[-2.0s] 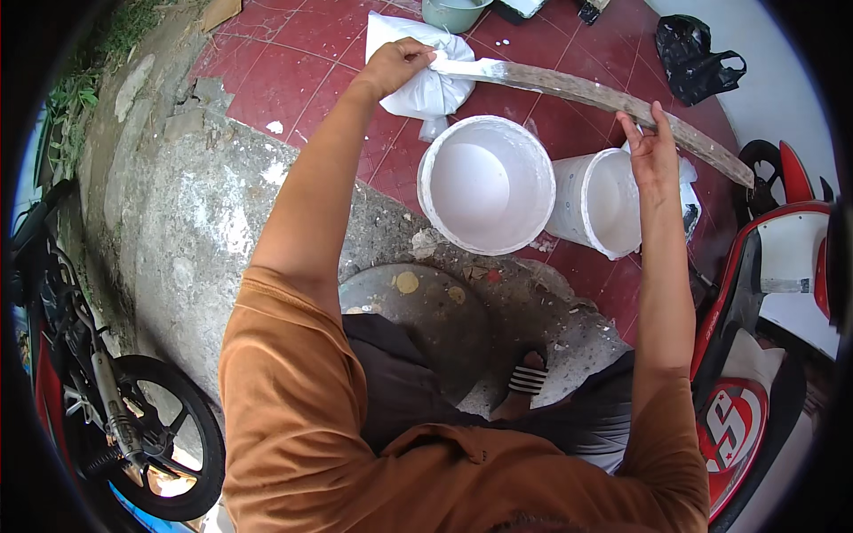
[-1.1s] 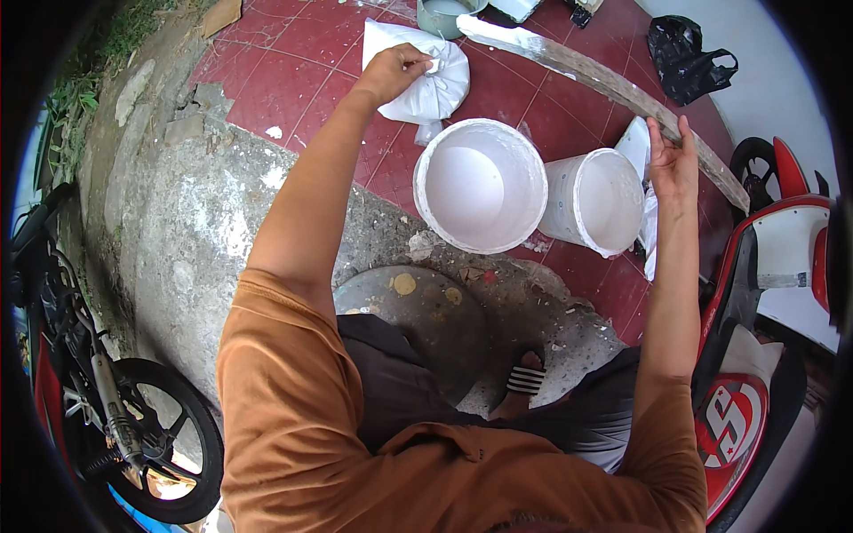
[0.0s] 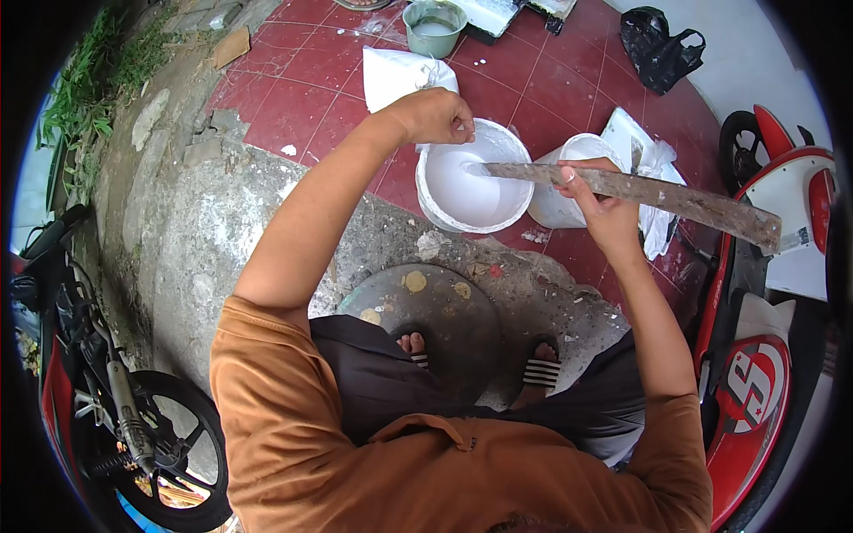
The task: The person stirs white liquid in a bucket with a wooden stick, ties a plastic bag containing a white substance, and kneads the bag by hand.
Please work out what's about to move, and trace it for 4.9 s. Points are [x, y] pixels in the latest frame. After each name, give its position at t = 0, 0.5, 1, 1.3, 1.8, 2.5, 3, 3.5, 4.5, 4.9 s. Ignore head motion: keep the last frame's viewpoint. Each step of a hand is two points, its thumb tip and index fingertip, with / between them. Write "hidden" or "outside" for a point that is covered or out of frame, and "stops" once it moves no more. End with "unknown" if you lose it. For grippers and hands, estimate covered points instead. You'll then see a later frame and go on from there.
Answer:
long wooden stirring stick: [606, 184] [620, 198] [616, 196] [608, 206] [620, 183] [613, 176] [615, 165] [625, 185] [617, 167] [610, 185]
left hand: [463, 140]/[468, 135] [458, 145]/[461, 140] [453, 139]/[454, 140] [455, 145]/[456, 142] [446, 156]/[465, 94] [434, 135]/[471, 70] [423, 134]/[455, 63] [447, 134]/[431, 106] [420, 130]/[447, 123] [437, 128]/[448, 122]
right hand: [566, 173]/[566, 171] [554, 188]/[556, 182] [549, 191]/[551, 188] [536, 198]/[540, 193] [555, 180]/[558, 178] [545, 182]/[553, 186] [555, 180]/[557, 179] [551, 185]/[554, 181] [555, 172]/[554, 176] [546, 172]/[550, 170]

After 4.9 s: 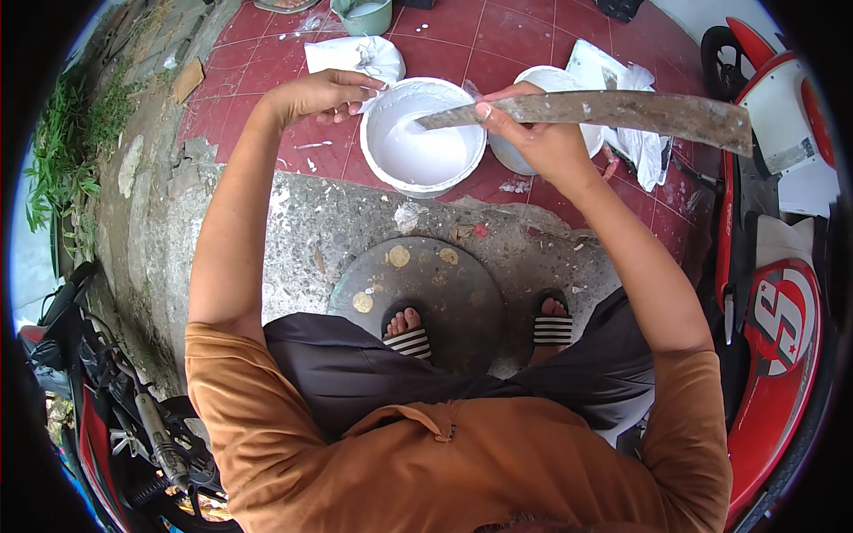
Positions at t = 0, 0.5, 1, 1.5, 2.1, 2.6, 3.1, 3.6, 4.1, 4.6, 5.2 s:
long wooden stirring stick: [562, 108] [565, 105] [574, 101] [548, 124] [570, 77] [578, 95] [592, 104] [615, 116] [618, 140] [630, 146] [619, 178]
large white mixing bucket: [422, 137] [422, 137] [422, 137] [422, 137] [422, 137] [422, 137] [441, 143] [450, 151] [459, 155] stops
left hand: [371, 99]/[386, 91] [364, 95]/[374, 89] [367, 88]/[375, 84] [363, 91]/[370, 86] [366, 105]/[365, 105] [380, 119]/[382, 100] [393, 127]/[398, 79] [405, 130]/[415, 72] [418, 136]/[429, 74] [410, 131]/[422, 72] [408, 128]/[416, 70]
right hand: [484, 110]/[492, 108] [485, 131]/[492, 127] [506, 117]/[515, 116] [468, 134]/[474, 123] [495, 118]/[502, 115] [500, 116]/[521, 119] [519, 110]/[524, 110] [535, 137]/[540, 133] [539, 153]/[544, 148] [539, 154]/[544, 149] [534, 166]/[535, 150]

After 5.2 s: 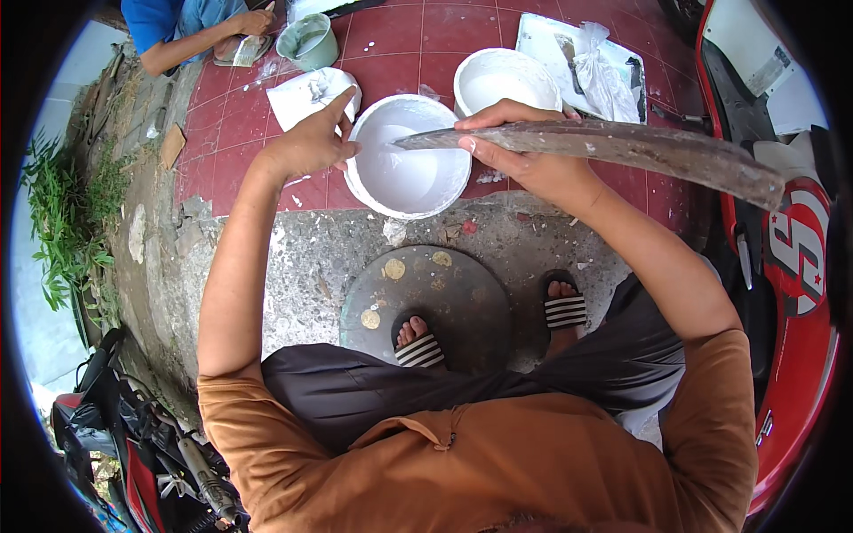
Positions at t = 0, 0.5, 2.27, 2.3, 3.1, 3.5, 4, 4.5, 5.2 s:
long wooden stirring stick: [566, 139] [566, 112] [473, 22] [469, 24] [423, 38] [451, 32] outside [670, 56] [628, 130]
large white mixing bucket: [409, 157] [398, 155] [369, 153] stops
left hand: [358, 150]/[355, 93] [350, 145]/[345, 91] [303, 107]/[306, 89] [300, 94]/[302, 82] [304, 131]/[309, 126] [302, 125]/[309, 126] [286, 132]/[293, 130] [283, 128]/[286, 129] [294, 126]/[286, 113]
right hand: [472, 153]/[471, 137] [479, 129]/[481, 120] outside outside/[475, 4] [352, 93]/[369, 98] [402, 45]/[416, 56] outside [672, 45]/[668, 53] [646, 130]/[625, 121]

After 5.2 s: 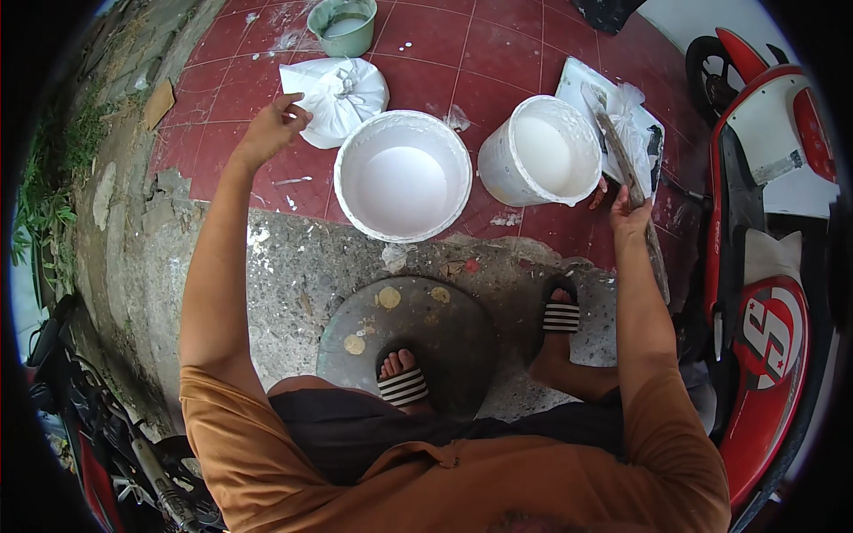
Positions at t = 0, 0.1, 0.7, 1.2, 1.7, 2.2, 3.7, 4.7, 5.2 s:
long wooden stirring stick: [636, 195] [627, 191] [619, 176] [618, 173] [604, 183] [604, 183] hidden hidden hidden
filled white plastic bag: [339, 97] [339, 97] [339, 97] [331, 100] [329, 104] [325, 104] [314, 105] stops
left hand: [311, 117]/[302, 99] [322, 114]/[312, 91] [334, 108]/[326, 82] [341, 99]/[331, 89] [330, 84]/[361, 53] [321, 94]/[331, 71] [337, 98]/[337, 98] [338, 108]/[334, 100] [329, 73]/[329, 66]
right hand: [651, 199]/[634, 186] [641, 200]/[620, 187] [636, 199]/[610, 192] [645, 198]/[623, 195] [673, 198]/[645, 207] [641, 213]/[607, 227] [360, 103]/[365, 104] [367, 97]/[373, 101] [358, 67]/[362, 69]

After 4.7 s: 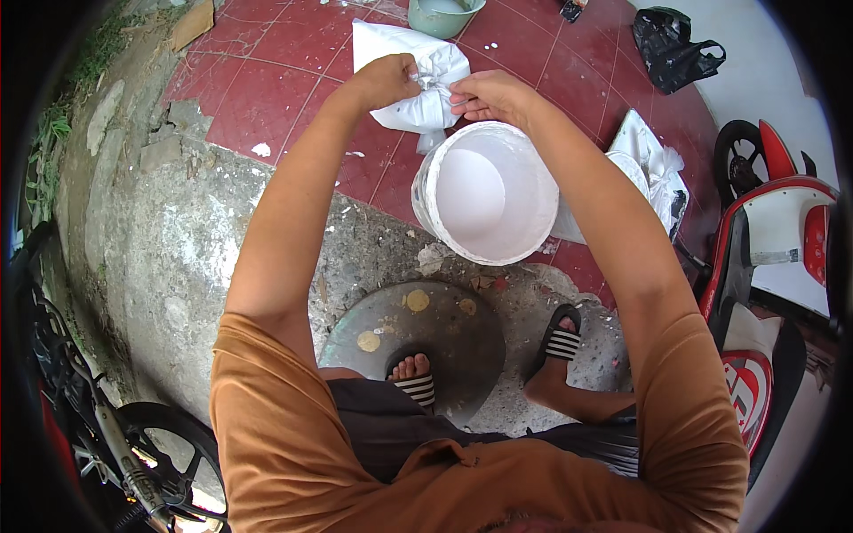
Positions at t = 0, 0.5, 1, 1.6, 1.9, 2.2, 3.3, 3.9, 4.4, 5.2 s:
thin white string tie: hidden hidden hidden hidden hidden hidden [460, 73] [424, 47] [485, 40] hidden
left hand: [416, 88]/[412, 78] [424, 48]/[425, 41] [428, 58]/[423, 42] [427, 66]/[414, 49] [429, 67]/[410, 46] [435, 69]/[412, 48] [425, 77]/[399, 63] [416, 79]/[395, 52] [427, 89]/[418, 64] [431, 84]/[429, 62]
right hand: [451, 88]/[452, 92] [457, 54]/[455, 56] [436, 62]/[444, 62] [436, 60]/[439, 58] [433, 52]/[435, 53] [445, 49]/[444, 53] [466, 72]/[469, 83] [424, 43]/[432, 52] [502, 21]/[505, 35] [673, 151]/[669, 155]

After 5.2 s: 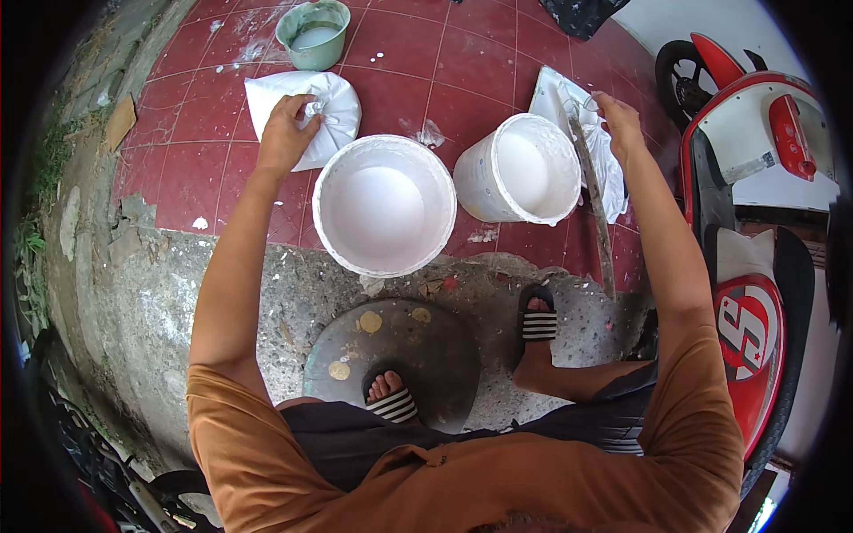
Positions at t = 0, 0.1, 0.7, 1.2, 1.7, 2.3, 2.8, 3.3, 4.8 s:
filled white plastic bag: [312, 117] [313, 118] [312, 118] [304, 118] [258, 165] [229, 218] [231, 326] [325, 377] [341, 357]
left hand: [319, 118]/[312, 99] [321, 116]/[311, 97] [315, 115]/[302, 114] [279, 102]/[275, 110] [217, 157]/[220, 160] [202, 209]/[205, 205] [200, 310]/[201, 301] [300, 375]/[301, 365] [306, 352]/[302, 337]
right hand: [594, 94]/[593, 100] [585, 115]/[585, 119] [591, 145]/[594, 146] [588, 133]/[583, 130] [356, 181]/[353, 165] [220, 190]/[224, 179] [232, 288]/[233, 278] [334, 361]/[340, 353] [316, 353]/[318, 322]

